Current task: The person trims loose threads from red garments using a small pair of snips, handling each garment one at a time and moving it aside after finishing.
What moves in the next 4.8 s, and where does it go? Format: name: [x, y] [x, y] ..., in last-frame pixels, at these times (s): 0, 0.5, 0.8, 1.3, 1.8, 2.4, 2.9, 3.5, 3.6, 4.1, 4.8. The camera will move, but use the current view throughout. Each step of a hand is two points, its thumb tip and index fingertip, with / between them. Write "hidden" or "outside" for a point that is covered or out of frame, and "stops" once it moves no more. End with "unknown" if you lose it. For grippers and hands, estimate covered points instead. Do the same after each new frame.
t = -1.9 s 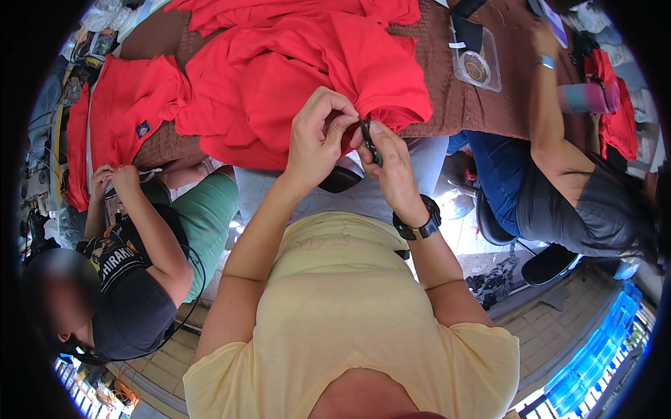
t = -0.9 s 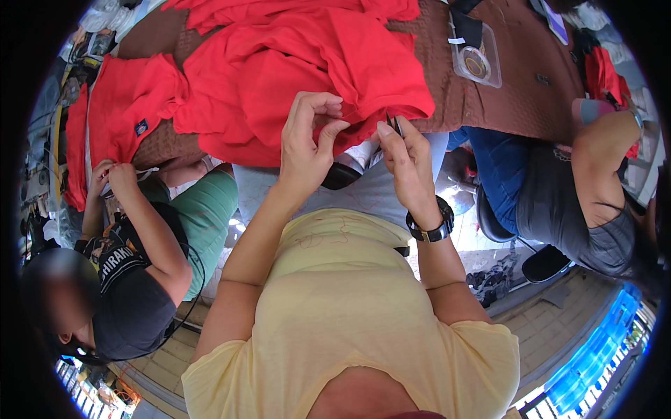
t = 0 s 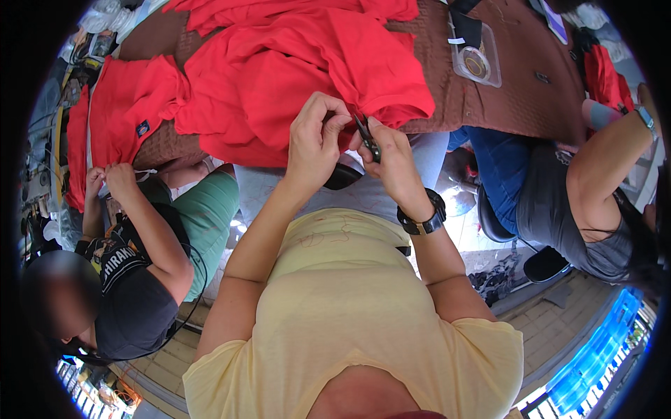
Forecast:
small dark thread snips: [368, 139] [375, 143] [367, 135] [374, 147] [394, 149] [389, 125] [390, 126] [387, 121] [389, 116] [391, 119] [362, 150]
red garment with white tag: [330, 75] [333, 74] [334, 74] [330, 75] [330, 75] [330, 73] [330, 74] [319, 71] stops
left hand: [344, 115]/[341, 115] [351, 115]/[344, 110] [350, 113]/[347, 116] [335, 134]/[330, 133] [361, 127]/[353, 122] [345, 109]/[348, 105] [353, 125]/[352, 112] [348, 110]/[345, 108] [348, 107]/[345, 106] [345, 109]/[345, 105] [338, 114]/[335, 117]
right hand: [374, 119]/[356, 152] [381, 124]/[362, 153] [375, 112]/[355, 146] [376, 122]/[365, 161] [393, 126]/[381, 149] [369, 117]/[363, 127] [371, 120]/[364, 127] [365, 113]/[366, 118] [365, 107]/[365, 114] [367, 108]/[369, 116] [369, 128]/[353, 157]

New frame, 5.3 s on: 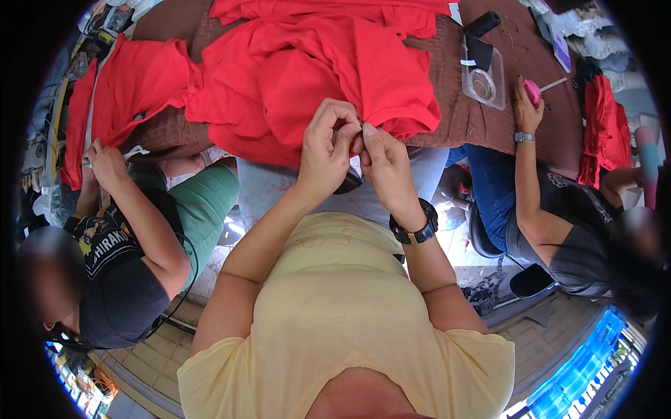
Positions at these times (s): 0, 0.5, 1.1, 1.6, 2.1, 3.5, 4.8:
small dark thread snips: [363, 141] [414, 124] [405, 75] [477, 30] [450, 73] [392, 16] [392, 93]
red garment with white tag: [335, 79] [332, 81] [327, 93] [306, 37] [328, 67] [324, 2] [295, 45]
left hand: [356, 122]/[353, 125] [335, 121]/[338, 111] [318, 67]/[318, 40] [163, 13]/[151, 4] [278, 40]/[270, 23] [334, 96]/[315, 77] [235, 71]/[230, 66]
right hand: [371, 125]/[356, 153] [395, 118]/[394, 101] [367, 77]/[376, 55] [433, 24]/[433, 8] [420, 69]/[420, 65] [367, 14]/[377, 16] [350, 94]/[356, 87]

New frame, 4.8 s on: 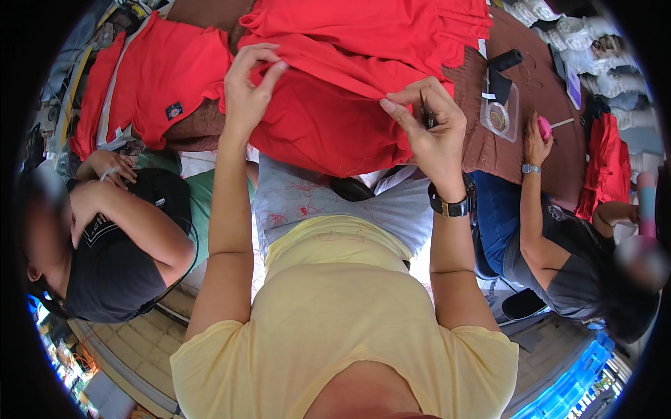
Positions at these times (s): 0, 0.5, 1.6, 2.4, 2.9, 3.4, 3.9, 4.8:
small dark thread snips: [427, 111] [462, 17] outside [402, 117] [398, 124] [390, 119] [375, 123] [358, 122]
red garment with white tag: [341, 52] [341, 33] [383, 11] [352, 83] [358, 89] [357, 91] stops
left hand: [279, 65]/[275, 59] [212, 5]/outside outside [343, 107]/[346, 91] [358, 114]/[349, 109] [352, 114]/[348, 113] [342, 121]/[340, 123] [344, 118]/[344, 121]
right hand: [389, 106]/[396, 101] [421, 8]/[432, 6] outside [384, 122]/[390, 105] [380, 129]/[390, 107] [372, 124]/[382, 103] [371, 126]/[374, 115] [363, 127]/[364, 121]

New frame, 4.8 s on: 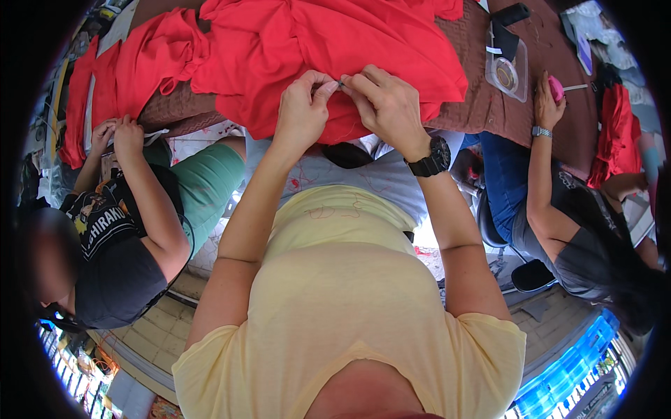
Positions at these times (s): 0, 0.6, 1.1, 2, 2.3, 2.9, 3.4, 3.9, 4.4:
small dark thread snips: [345, 86] [402, 82] [361, 86] [408, 94] [391, 111] [425, 91] [506, 98] [371, 63] [356, 68]
left hand: [330, 82]/[331, 86] [352, 97]/[337, 95] [342, 93]/[336, 96] [321, 173]/[315, 151] [298, 129]/[290, 112] [271, 112]/[264, 113] [264, 128]/[268, 121] [324, 78]/[319, 61] [319, 66]/[318, 65]
right hand: [352, 91]/[352, 84] [379, 73]/[385, 67] [361, 94]/[366, 85] [378, 99]/[393, 77] [391, 119]/[388, 100] [420, 95]/[417, 77] [480, 89]/[480, 91] [357, 66]/[361, 56] [347, 74]/[353, 64]

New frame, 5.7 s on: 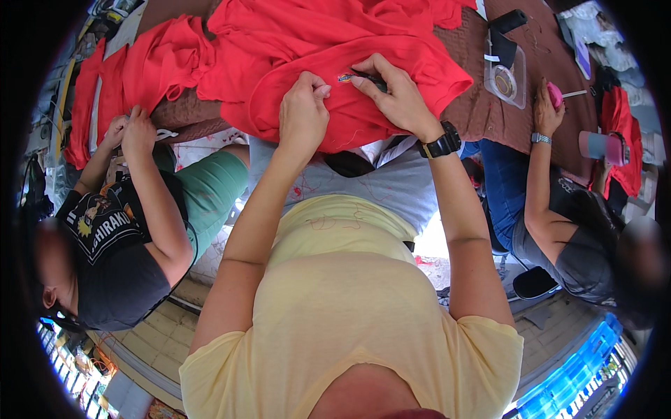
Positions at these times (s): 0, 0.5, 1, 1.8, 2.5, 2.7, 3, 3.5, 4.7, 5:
small dark thread snips: [370, 79] [350, 88] [355, 87] [364, 91] [362, 90] [363, 90] [366, 89] [421, 54] [489, 17] [501, 19]
red garment with white tag: [344, 61] [345, 62] [342, 63] [335, 63] [333, 60] [331, 62] [332, 60] [337, 59] [322, 43] [330, 45]
left hand: [325, 88]/[320, 89] [322, 85]/[324, 87] [331, 122]/[332, 120] [264, 146]/[264, 147] [249, 98]/[248, 97] [245, 162]/[243, 161] [306, 206]/[306, 189] [269, 88]/[264, 82] [123, 105]/[119, 81] [111, 111]/[105, 89]
right hand: [355, 81]/[360, 70] [347, 94]/[349, 84] [345, 91]/[352, 81] [347, 98]/[347, 78] [346, 94]/[345, 74] [346, 95]/[346, 75] [348, 93]/[348, 76] [417, 60]/[417, 46] [476, 7]/[484, 1] [489, 14]/[486, 9]

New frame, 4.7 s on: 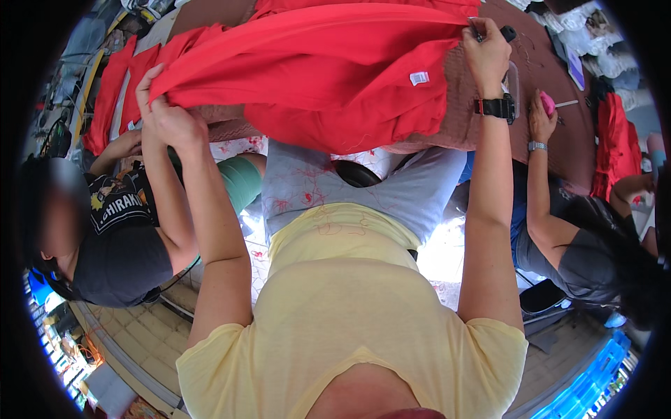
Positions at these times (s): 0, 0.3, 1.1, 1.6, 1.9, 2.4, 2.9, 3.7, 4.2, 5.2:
small dark thread snips: [478, 34] [490, 36] [442, 44] [402, 104] [412, 102] [406, 125] [402, 121] [381, 124] [384, 123] [403, 117]
red garment with white tag: [335, 58] [342, 59] [352, 66] [358, 69] [356, 71] stops
left hand: [159, 88]/[159, 67] [147, 90]/[146, 70] [375, 71]/[373, 43] [366, 91]/[367, 77] [360, 95]/[364, 83] [374, 110]/[368, 87] [376, 110]/[374, 94] [364, 104]/[367, 103] [369, 109]/[369, 109] [371, 92]/[365, 84]
right hand: [466, 26]/[474, 19] [480, 32]/[477, 27] [412, 42]/[416, 35] [380, 95]/[384, 81] [386, 92]/[388, 90] [380, 111]/[386, 104] [381, 108]/[385, 102] [385, 103]/[368, 130] [380, 103]/[377, 129] [390, 107]/[392, 95]

